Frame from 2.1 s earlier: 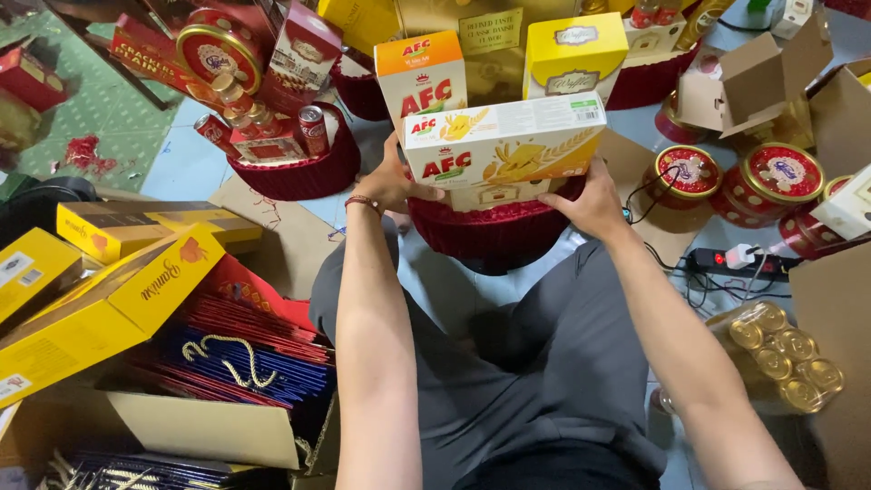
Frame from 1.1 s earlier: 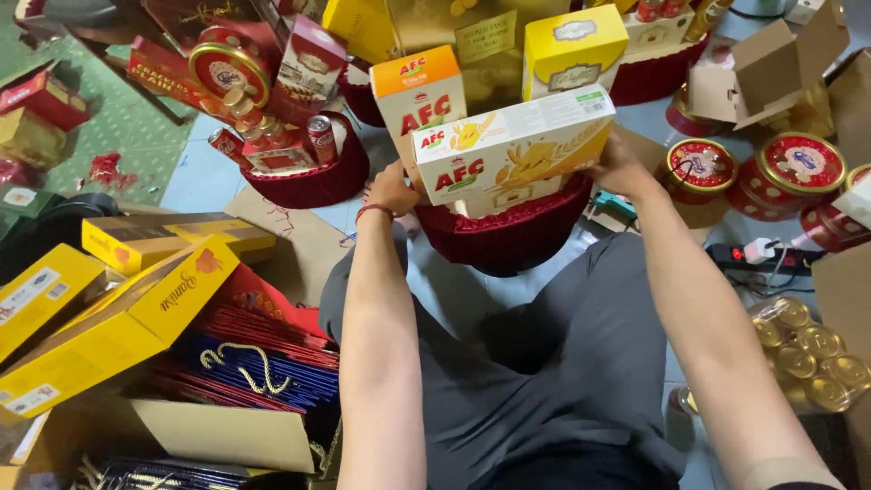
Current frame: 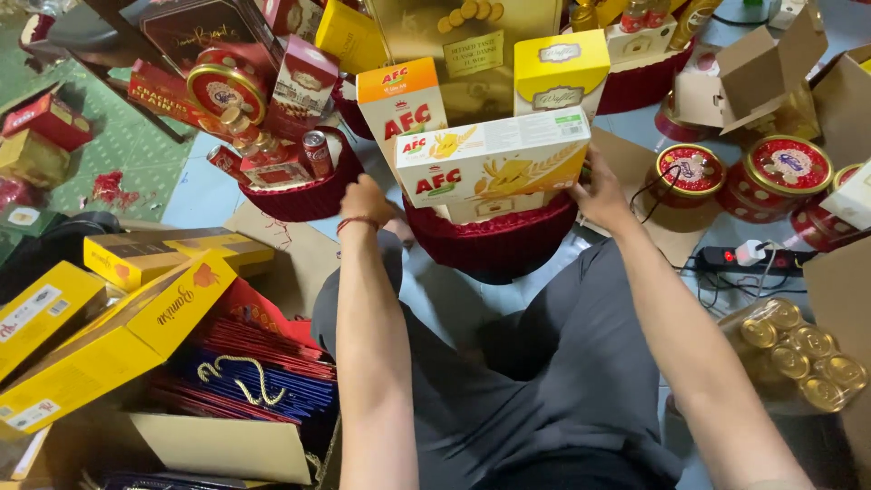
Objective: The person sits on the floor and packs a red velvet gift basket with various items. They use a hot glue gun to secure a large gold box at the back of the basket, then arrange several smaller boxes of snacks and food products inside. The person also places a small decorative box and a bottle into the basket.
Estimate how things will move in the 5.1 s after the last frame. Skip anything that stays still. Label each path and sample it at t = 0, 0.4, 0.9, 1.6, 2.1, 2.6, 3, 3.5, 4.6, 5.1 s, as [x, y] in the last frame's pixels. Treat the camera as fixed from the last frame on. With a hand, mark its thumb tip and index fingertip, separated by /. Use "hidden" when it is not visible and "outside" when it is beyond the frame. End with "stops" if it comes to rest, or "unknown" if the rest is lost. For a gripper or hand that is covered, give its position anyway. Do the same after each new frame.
left hand: [391, 216]/[369, 190] [484, 178]/[464, 129] [494, 176]/[480, 128] [467, 179]/[489, 129] [472, 180]/[490, 130] [480, 154]/[438, 115] [462, 171]/[389, 106] [469, 163]/[407, 118] [502, 181]/[501, 135] [568, 212]/[579, 209]
right hand: [564, 179]/[577, 142] [566, 180]/[575, 150] [564, 180]/[572, 149] [570, 174]/[571, 150] [571, 175]/[572, 150] [572, 181]/[575, 152] [566, 182]/[588, 149] [543, 192]/[590, 152] [544, 193]/[583, 156] [632, 176]/[656, 143]

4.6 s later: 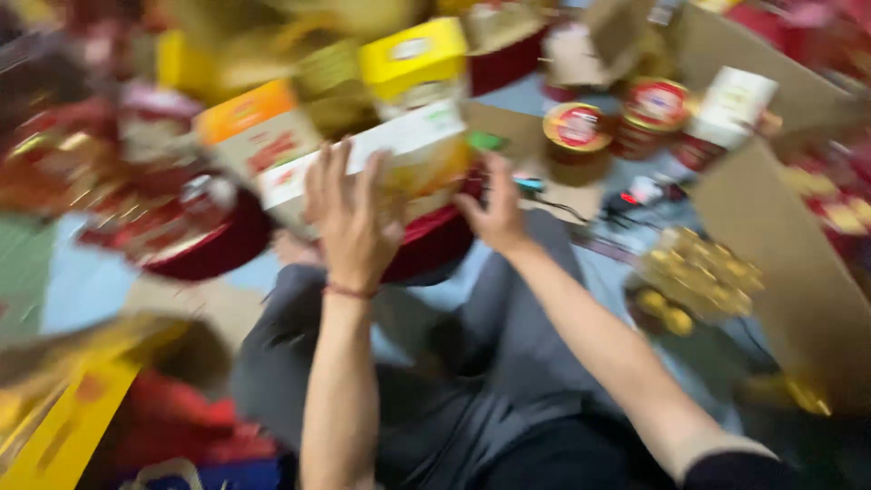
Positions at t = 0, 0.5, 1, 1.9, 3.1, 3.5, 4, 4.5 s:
blue box with gold floral pattern: hidden outside outside outside [630, 189] [581, 245] [551, 234] [760, 282]
left hand: [402, 196]/[383, 153] [473, 215]/[482, 210] [628, 268]/[652, 244] [806, 275]/[809, 222] [645, 218]/[614, 203] [569, 283]/[556, 243] [531, 271]/[510, 229] [690, 316]/[714, 257]
right hand: [451, 196]/[479, 153] [528, 164]/[540, 129] [867, 225]/outside outside [836, 215]/[848, 226] [815, 241]/[821, 246] [605, 184]/[589, 157] [834, 347]/[809, 260]

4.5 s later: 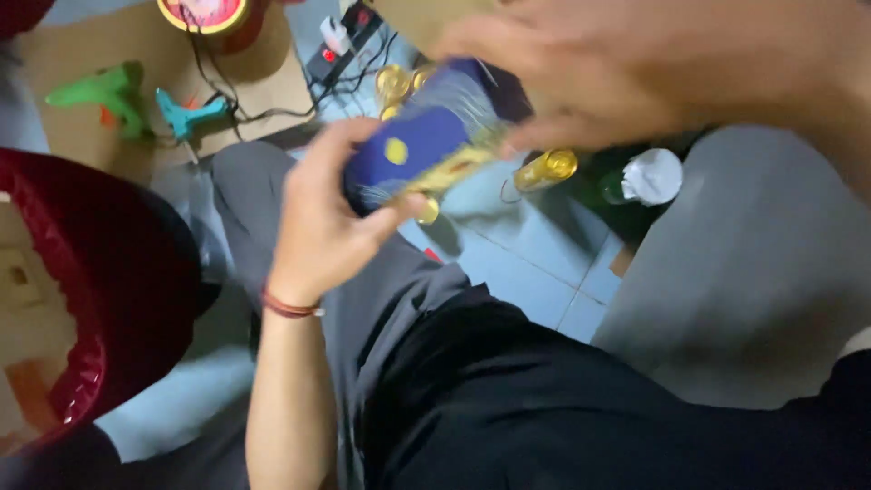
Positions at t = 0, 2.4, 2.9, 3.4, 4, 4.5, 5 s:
blue box with gold floral pattern: [435, 136] [61, 455] outside [81, 482] [164, 483] outside outside
long dark red waffle box: hidden outside [210, 196] [219, 207] [223, 331] [193, 346] [207, 235]
left hand: [417, 208]/[387, 133] [128, 471]/[53, 455] outside/[65, 488] outside/[54, 488] outside/[31, 347] [16, 482]/[73, 354] outside/[97, 426]
right hand: [540, 151]/[466, 74] [395, 19]/outside [317, 203]/[266, 161] [302, 175]/[284, 171] [345, 337]/[351, 327] [320, 359]/[329, 319] [327, 254]/[301, 199]

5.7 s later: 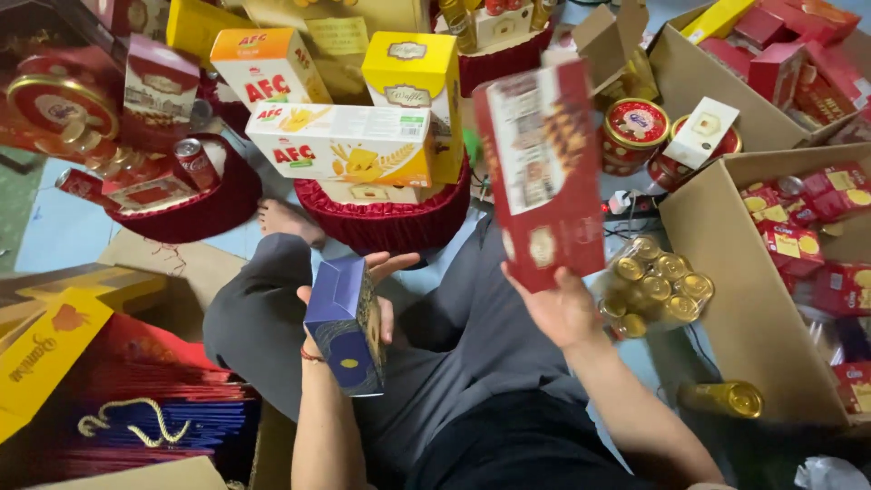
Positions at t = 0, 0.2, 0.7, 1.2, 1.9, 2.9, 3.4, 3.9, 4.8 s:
blue box with gold floral pattern: [346, 324] [340, 330] [390, 335] [411, 362] [434, 324] [523, 284] [520, 266] [488, 237] [312, 102]
long dark red waffle box: [540, 170] [587, 152] [592, 159] [574, 227] [499, 243] [300, 32] [278, 32] [286, 26] [278, 23]
left hand: [294, 292]/[384, 252] [279, 300]/[372, 255] [371, 288]/[404, 275] [425, 312]/[426, 261] [416, 280]/[413, 248] [217, 130]/[208, 97] [227, 121]/[180, 99] [241, 123]/[146, 80] [248, 124]/[134, 73]
right hand: [563, 267]/[553, 222] [628, 220]/[595, 206] [607, 257]/[583, 217] [501, 304]/[511, 252] [509, 307]/[479, 267] [538, 278]/[527, 270] [533, 266]/[517, 263] [477, 251]/[486, 214] [323, 121]/[289, 43]

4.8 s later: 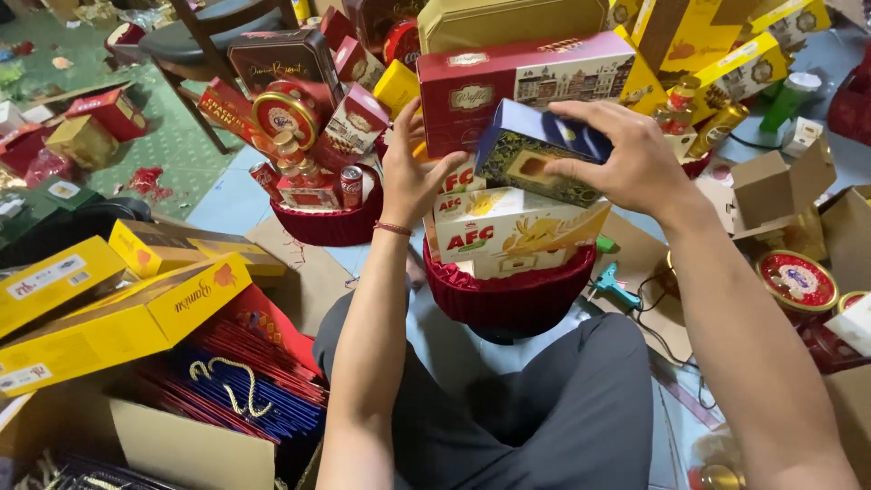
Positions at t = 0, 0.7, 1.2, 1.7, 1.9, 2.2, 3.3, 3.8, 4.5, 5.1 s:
blue box with gold floral pattern: [542, 152] [545, 227] [540, 216] [558, 173] [540, 165] [532, 170] [529, 174] [527, 174] [524, 171] [519, 174]
left hand: [471, 152]/[415, 95] [488, 231]/[522, 195] [519, 234]/[522, 159] [497, 199]/[470, 144] [482, 192]/[465, 163] [482, 197]/[460, 158] [482, 194]/[428, 120] [482, 196]/[435, 123] [485, 205]/[442, 125] [483, 207]/[444, 133]
right hand: [545, 168]/[549, 107] [550, 246]/[550, 268] [607, 224]/[639, 137] [591, 187]/[607, 139] [574, 168]/[590, 128] [561, 180]/[592, 139] [582, 177]/[614, 132] [587, 173]/[617, 129] [585, 171]/[615, 122] [590, 271]/[630, 244]

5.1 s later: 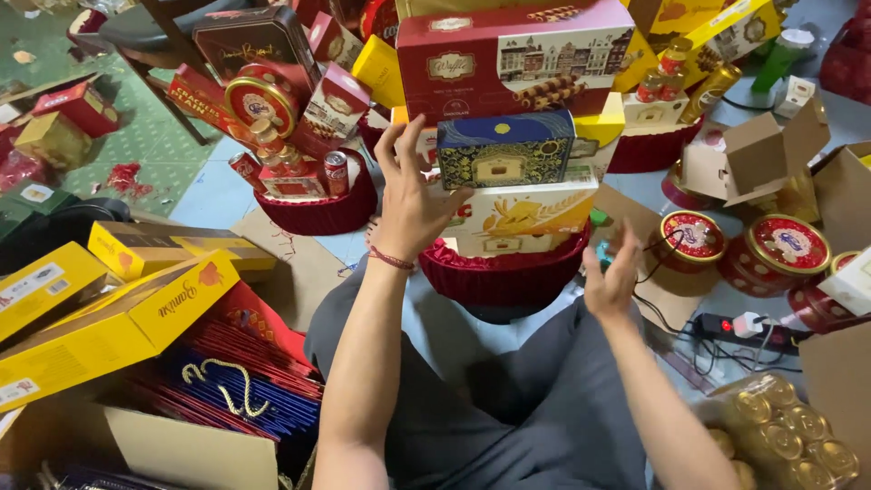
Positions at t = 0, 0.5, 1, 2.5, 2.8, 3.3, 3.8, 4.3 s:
left hand: [469, 189]/[420, 112] [467, 182]/[447, 128] [478, 178]/[456, 129] [471, 178]/[446, 125] [468, 179]/[446, 128] [449, 179]/[446, 127] [440, 183]/[445, 126] [479, 196]/[493, 184]
right hand: [586, 249]/[627, 217] [569, 281]/[588, 260] [570, 281]/[581, 264] [568, 282]/[571, 281] [568, 281]/[571, 281] [568, 281]/[572, 282] [566, 280]/[569, 280] [592, 281]/[591, 278]

